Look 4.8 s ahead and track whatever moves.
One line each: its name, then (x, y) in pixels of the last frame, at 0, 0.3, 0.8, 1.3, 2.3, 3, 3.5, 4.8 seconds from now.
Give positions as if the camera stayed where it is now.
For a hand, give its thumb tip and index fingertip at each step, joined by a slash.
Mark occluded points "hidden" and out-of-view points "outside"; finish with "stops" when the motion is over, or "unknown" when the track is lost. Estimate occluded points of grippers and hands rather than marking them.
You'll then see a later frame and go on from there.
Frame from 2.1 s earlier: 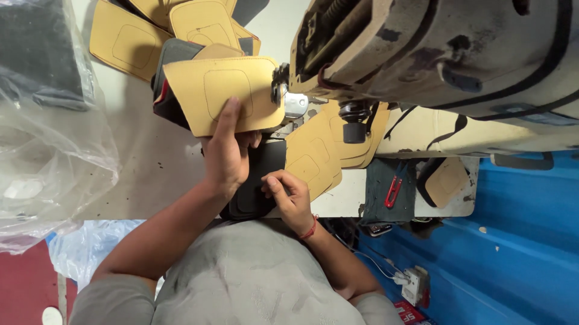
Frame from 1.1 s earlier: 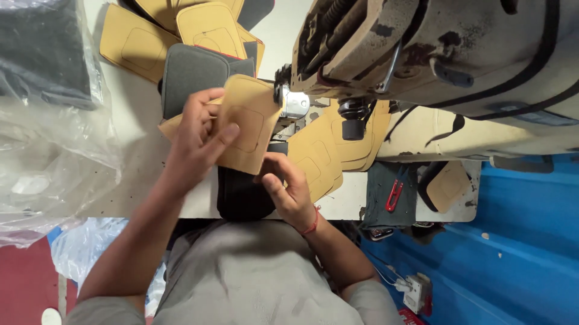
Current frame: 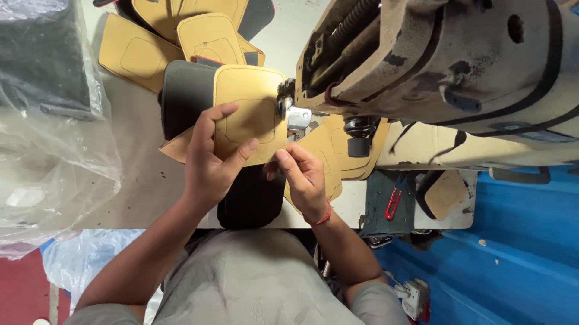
tan and dark grey stitched pad: (251, 114) (248, 95) (249, 75) (226, 99) (255, 144) (250, 142) (247, 142) (230, 110)
left hand: (254, 142)/(234, 109) (254, 123)/(233, 87) (257, 103)/(209, 56) (213, 126)/(205, 129) (242, 164)/(258, 151) (235, 158)/(248, 145) (236, 156)/(238, 145) unknown
right hand: (283, 155)/(271, 162) (441, 179)/(432, 172) (461, 170)/(487, 165) (470, 168)/(494, 161) (462, 167)/(493, 161) (457, 164)/(490, 160) (462, 165)/(498, 160) (510, 286)/(514, 277)

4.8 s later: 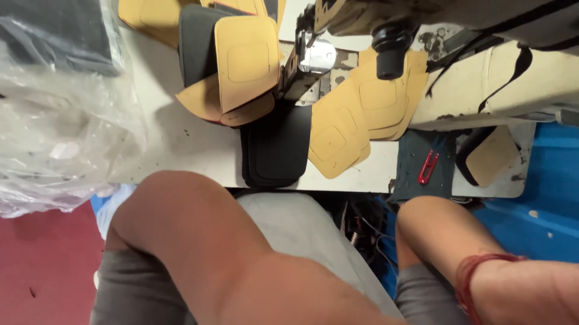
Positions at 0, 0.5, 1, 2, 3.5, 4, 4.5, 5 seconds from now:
tan leather panel with square outline: (338, 135) (338, 135) (338, 135) (325, 161) (274, 184) (269, 179) (261, 165) (258, 153)
black fabric panel: (278, 144) (278, 144) (278, 144) (277, 176) hidden hidden hidden hidden
right hand: (553, 271)/(556, 261) (512, 250)/(518, 237) unknown

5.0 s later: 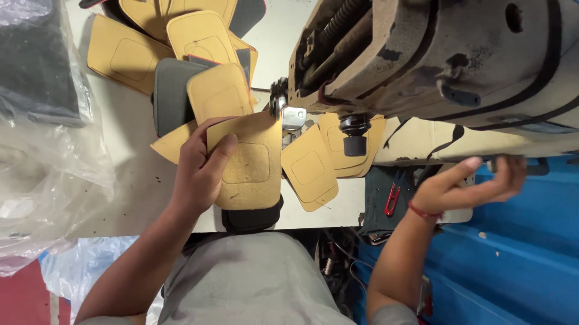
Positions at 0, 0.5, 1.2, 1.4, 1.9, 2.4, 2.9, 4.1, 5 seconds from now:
tan leather panel with square outline: (246, 162) (248, 157) (245, 150) (247, 152) (245, 150) (245, 150) (242, 122) (233, 89) (236, 126)
left hand: (233, 138)/(239, 123) (235, 132)/(241, 119) (241, 175)/(222, 146) (238, 171)/(228, 144) (239, 171)/(242, 165) (240, 188)/(242, 183) (240, 152)/(248, 149) (223, 113)/(234, 114) (230, 130)/(239, 123)
right hand: (473, 163)/(496, 156) (417, 170)/(429, 158) (276, 184)/(266, 180) (289, 184)/(270, 174) (279, 187)/(271, 194) (273, 191)/(263, 193) (272, 167)/(264, 174) (265, 190)/(259, 190) (260, 196)/(258, 193)

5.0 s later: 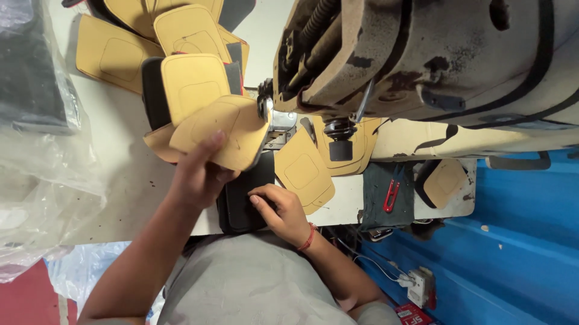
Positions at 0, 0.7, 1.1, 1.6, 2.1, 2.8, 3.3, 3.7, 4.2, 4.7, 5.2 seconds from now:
tan leather panel with square outline: (223, 132) (223, 124) (226, 111) (227, 115) (226, 125) (231, 144) (233, 118) (231, 91) (231, 78) (240, 84) (240, 84)
black fabric panel: (246, 191) (246, 191) (246, 191) (246, 191) (246, 191) (246, 191) (246, 191) (246, 191) (246, 191) (246, 191) (262, 185)
left hand: (218, 135)/(229, 127) (233, 131)/(230, 121) (230, 114)/(236, 115) (212, 125)/(236, 127) (251, 210)/(245, 201) (231, 157)/(207, 126) (239, 146)/(214, 114) (238, 113)/(213, 84) (239, 100)/(209, 72) (257, 198)/(254, 178) (253, 202)/(250, 180)
right hand: (254, 199)/(252, 196) (251, 198)/(250, 194) (251, 199)/(250, 195) (250, 201)/(252, 197) (265, 196)/(263, 188) (262, 182)/(255, 187) (270, 156)/(259, 163) (440, 164)/(453, 154) (464, 157)/(491, 151) (296, 181)/(322, 157) (303, 178)/(312, 172)

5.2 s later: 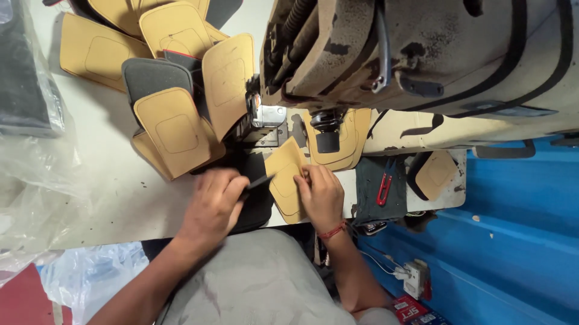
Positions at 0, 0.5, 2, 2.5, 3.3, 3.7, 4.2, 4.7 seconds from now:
tan leather panel with square outline: (288, 176) (321, 182) (225, 203) (214, 195) (208, 175) (206, 176) (199, 173) (197, 137)
black fabric panel: (251, 187) (236, 206) hidden hidden hidden hidden hidden hidden
left hand: (247, 203)/(243, 181) (232, 187)/(233, 178) (223, 185)/(233, 175) (218, 168)/(224, 152) (212, 144)/(217, 128) (206, 143)/(211, 126) (221, 186)/(220, 164) (214, 154)/(211, 116)
right hand: (296, 178)/(305, 171) (342, 171)/(341, 159) (265, 198)/(271, 185) (266, 174)/(263, 176) (433, 157)/(459, 149) (307, 185)/(300, 174) (257, 202)/(250, 197) (257, 174)/(244, 180)

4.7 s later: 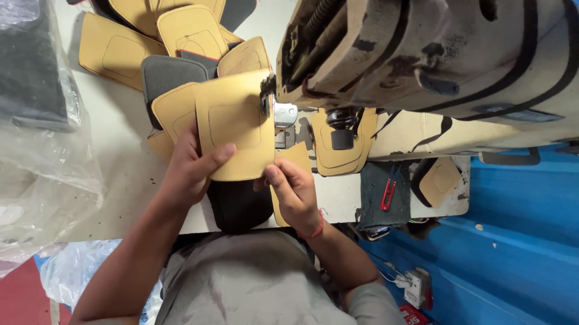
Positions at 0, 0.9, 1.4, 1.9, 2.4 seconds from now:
tan leather panel with square outline: (234, 125) (227, 78) (221, 87) (217, 94) (224, 118)
left hand: (231, 149)/(229, 113) (229, 101)/(212, 72) (223, 106)/(224, 85) (216, 106)/(206, 86) (226, 126)/(224, 115)
right hand: (271, 171)/(258, 176) (274, 189)/(267, 192) stops

